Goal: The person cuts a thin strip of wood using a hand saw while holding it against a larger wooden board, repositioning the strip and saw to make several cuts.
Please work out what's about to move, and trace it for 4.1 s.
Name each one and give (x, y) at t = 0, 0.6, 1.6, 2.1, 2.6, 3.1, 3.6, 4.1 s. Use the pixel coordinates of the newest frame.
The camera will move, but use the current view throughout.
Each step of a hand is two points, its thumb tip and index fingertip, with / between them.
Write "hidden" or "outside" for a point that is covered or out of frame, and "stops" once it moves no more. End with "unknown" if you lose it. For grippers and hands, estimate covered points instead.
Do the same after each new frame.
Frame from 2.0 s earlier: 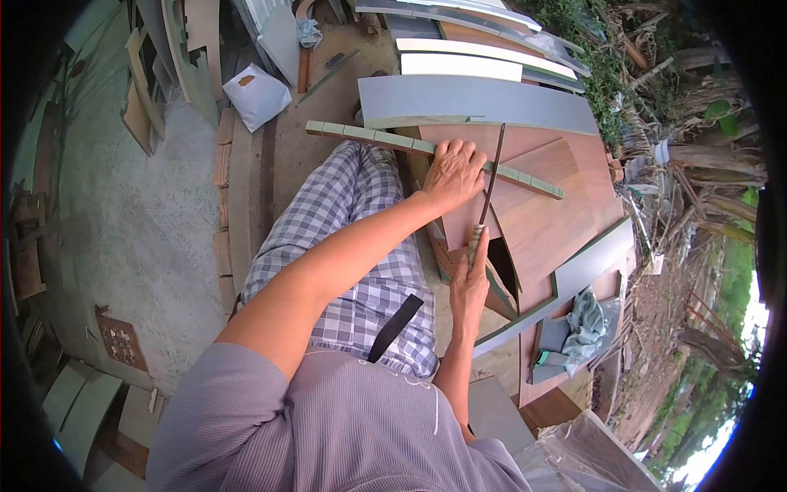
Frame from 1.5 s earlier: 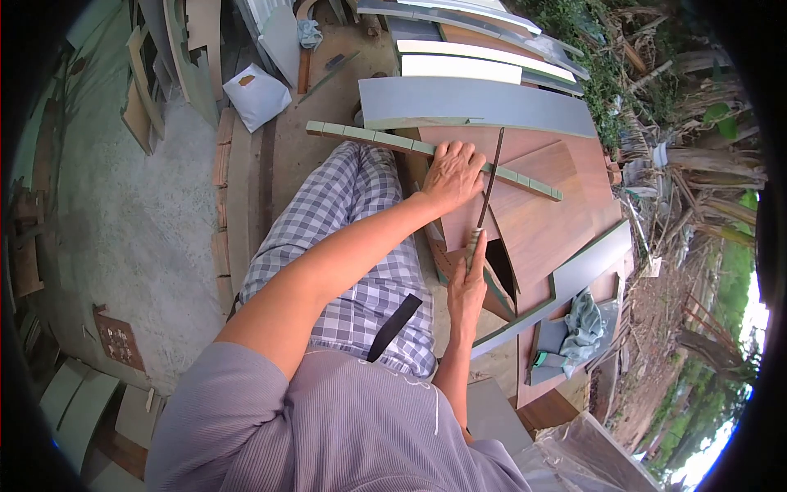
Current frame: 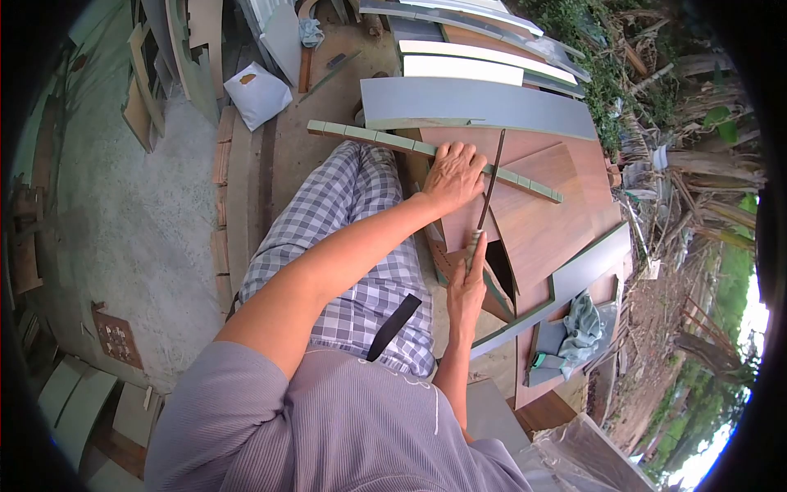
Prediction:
right hand: (463, 260)/(486, 233) (463, 263)/(485, 235) (463, 261)/(485, 234) (464, 260)/(486, 233) (464, 258)/(488, 231) (466, 257)/(488, 229) (467, 252)/(490, 225) (468, 246)/(491, 218)

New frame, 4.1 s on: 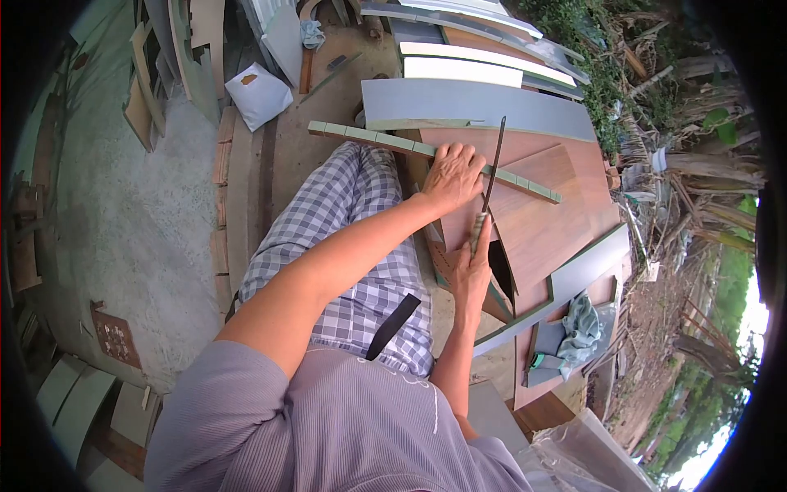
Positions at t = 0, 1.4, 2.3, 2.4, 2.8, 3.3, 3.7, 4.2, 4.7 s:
thin green-edged wood strip: (432, 150) (431, 151) (436, 154) (441, 156) (441, 144) (445, 130) (445, 130) (448, 132) (448, 135)
hand saw with wrapped handle: (488, 193) (485, 204) (488, 199) (488, 200) (489, 197) (492, 182) (510, 176) (509, 209) (507, 215)
left hand: (477, 177)/(477, 164) (476, 176)/(477, 165) (473, 175)/(475, 158) (453, 169)/(456, 146) (423, 149)/(429, 132) (478, 158)/(484, 137) (483, 158)/(487, 147) (505, 170)/(504, 155) (505, 173)/(504, 159)
right hand: (467, 245)/(490, 218) (463, 259)/(485, 231) (465, 248)/(490, 221) (465, 249)/(490, 221) (467, 246)/(494, 216) (466, 232)/(495, 204) (490, 229)/(513, 201) (487, 258)/(514, 234) (482, 268)/(506, 241)

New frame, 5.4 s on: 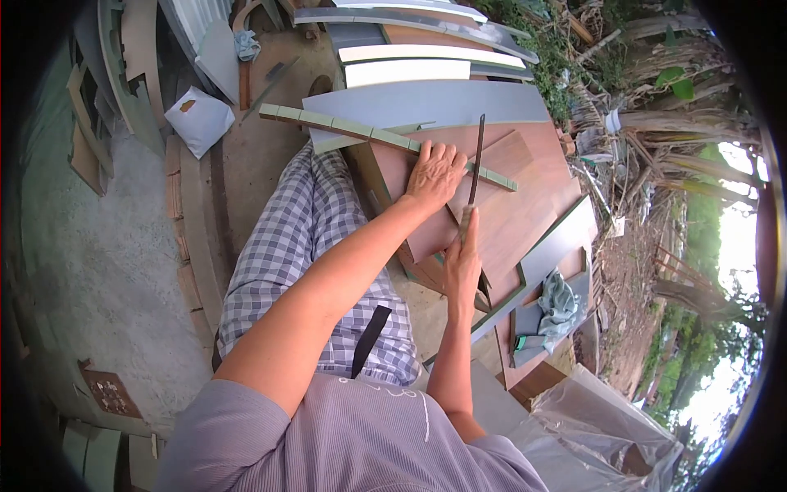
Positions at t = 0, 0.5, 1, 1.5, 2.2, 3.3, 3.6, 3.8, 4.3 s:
hand saw with wrapped handle: (473, 191) (470, 201) (467, 212) (464, 220) (465, 207) (471, 185) (456, 223) (468, 196) (481, 214)
right hand: (457, 240)/(477, 211) (451, 252)/(472, 222) (449, 263)/(469, 234) (445, 270)/(466, 241) (448, 260)/(468, 230) (454, 233)/(475, 204) (437, 271)/(459, 244) (450, 244)/(472, 215) (457, 270)/(482, 241)

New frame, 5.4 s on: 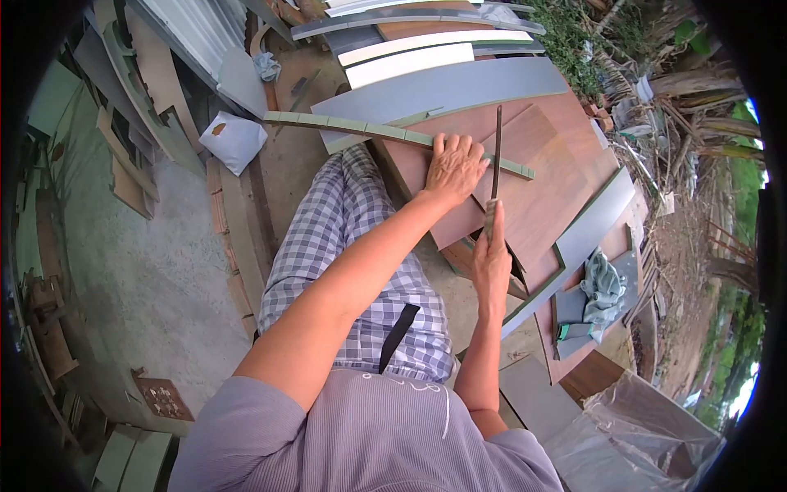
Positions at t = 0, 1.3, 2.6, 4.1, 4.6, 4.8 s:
hand saw with wrapped handle: (496, 182) (484, 210) (492, 194) (483, 221) (479, 226) (492, 179)
left hand: (484, 162)/(477, 152) (483, 169)/(477, 160) (483, 177)/(475, 168) stops
right hand: (483, 235)/(503, 204) (467, 260)/(489, 230) (473, 244)/(496, 215) (462, 273)/(483, 242) (459, 279)/(481, 249) (473, 232)/(496, 201)

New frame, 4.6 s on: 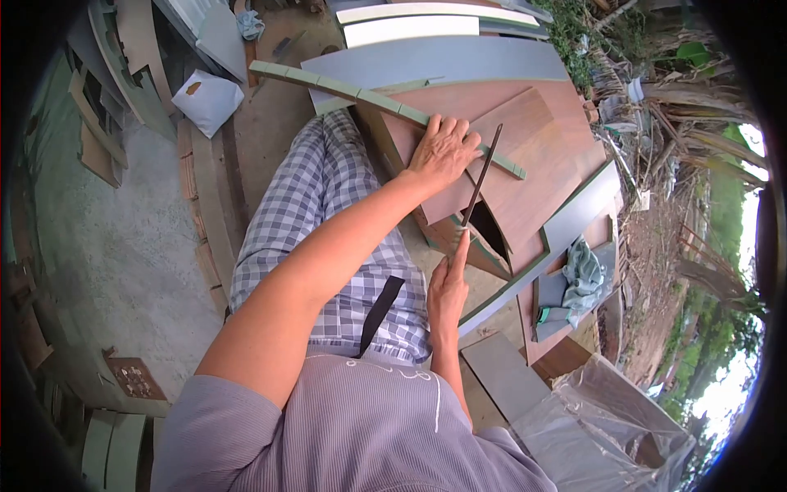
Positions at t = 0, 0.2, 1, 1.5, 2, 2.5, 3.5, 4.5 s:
thin green-edged wood strip: (401, 109) (401, 110) (398, 108) (400, 109) (399, 109) (401, 109) (388, 106) (384, 103)
hand saw with wrapped handle: (472, 203) (490, 156) (480, 206) (512, 215) (506, 217) (511, 185) stops
right hand: (447, 256)/(473, 227) (466, 208)/(493, 179) (460, 268)/(486, 238) (485, 272)/(510, 245) (482, 274)/(506, 248) (488, 238)/(514, 211) stops

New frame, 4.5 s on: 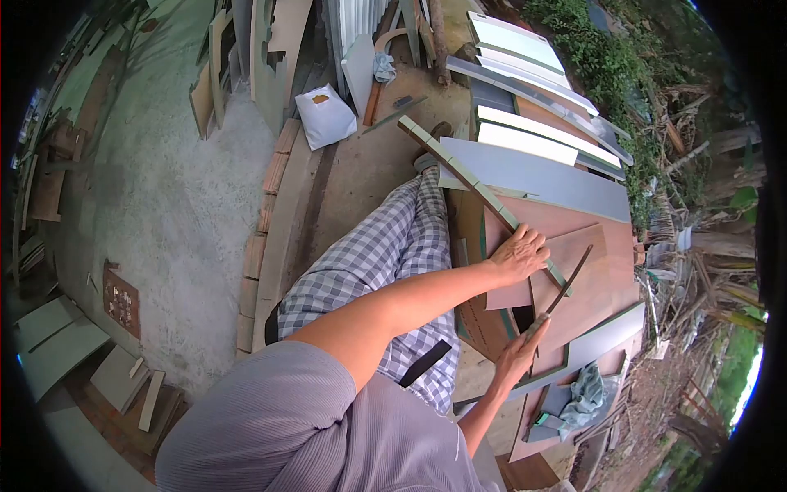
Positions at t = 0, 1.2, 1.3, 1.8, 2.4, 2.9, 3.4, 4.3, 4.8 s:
left hand: (543, 266)/(538, 253) (544, 266)/(538, 253) (543, 266)/(538, 253) (544, 266)/(538, 253) (544, 266)/(538, 254) (544, 265)/(538, 253) (543, 264)/(538, 251) (524, 243)/(524, 225) (525, 214)/(524, 212)

